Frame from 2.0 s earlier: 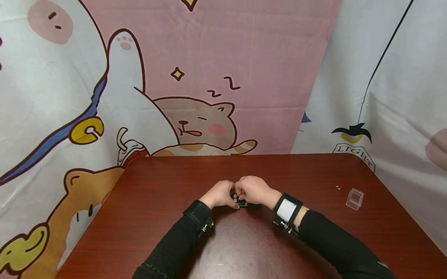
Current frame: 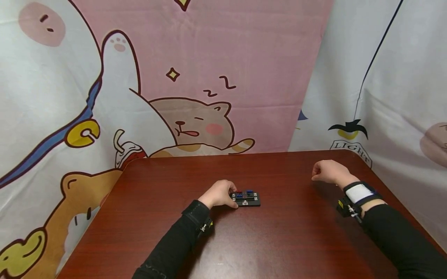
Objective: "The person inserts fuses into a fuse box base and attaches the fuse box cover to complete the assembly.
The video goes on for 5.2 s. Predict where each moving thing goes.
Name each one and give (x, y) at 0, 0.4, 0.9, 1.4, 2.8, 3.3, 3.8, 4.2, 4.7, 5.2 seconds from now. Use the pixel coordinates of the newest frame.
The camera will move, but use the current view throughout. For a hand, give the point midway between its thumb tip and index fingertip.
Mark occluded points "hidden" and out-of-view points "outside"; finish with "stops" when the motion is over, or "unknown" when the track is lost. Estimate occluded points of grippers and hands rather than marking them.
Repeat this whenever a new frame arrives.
small red fuse: (335, 184) (335, 184) (335, 184) (335, 183) (336, 184) (329, 180) (314, 176) (294, 176) (275, 181) (264, 185)
right hand: (315, 179) (332, 182) (340, 183) (342, 184) (343, 183) (333, 181) (317, 175) (298, 176) (278, 180) (265, 186)

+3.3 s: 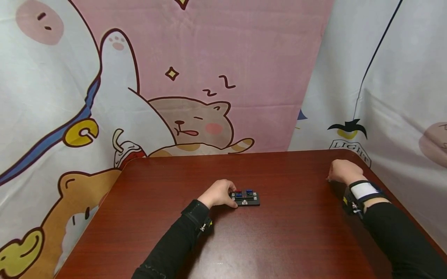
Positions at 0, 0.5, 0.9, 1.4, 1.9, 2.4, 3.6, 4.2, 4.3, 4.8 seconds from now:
small red fuse: (328, 180) (313, 175) (294, 176) (274, 180) (263, 185) (255, 189) (248, 193) stops
right hand: (332, 181) (317, 175) (297, 175) (277, 180) (265, 185) (255, 191) (249, 195) stops

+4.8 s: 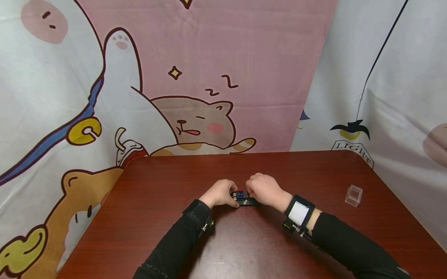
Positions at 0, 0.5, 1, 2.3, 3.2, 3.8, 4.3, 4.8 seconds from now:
clear plastic fuse box cover: (354, 195) (354, 195) (354, 195) (354, 195) (354, 195) (353, 197) (353, 196) (348, 188)
right hand: (251, 196) (251, 197) (254, 193) (304, 185) (355, 187) (355, 196) (356, 197) (355, 191)

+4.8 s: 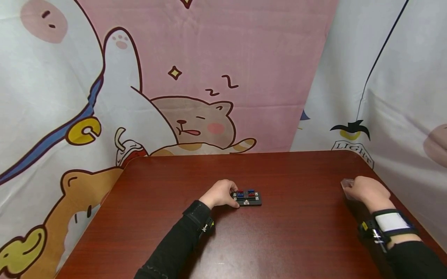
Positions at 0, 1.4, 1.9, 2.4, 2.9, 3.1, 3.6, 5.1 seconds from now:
clear plastic fuse box cover: (349, 188) (288, 176) (274, 176) (261, 178) (248, 186) (245, 188) (243, 191) (243, 194)
right hand: (356, 191) (294, 179) (279, 179) (264, 181) (250, 188) (248, 190) (246, 192) (245, 195)

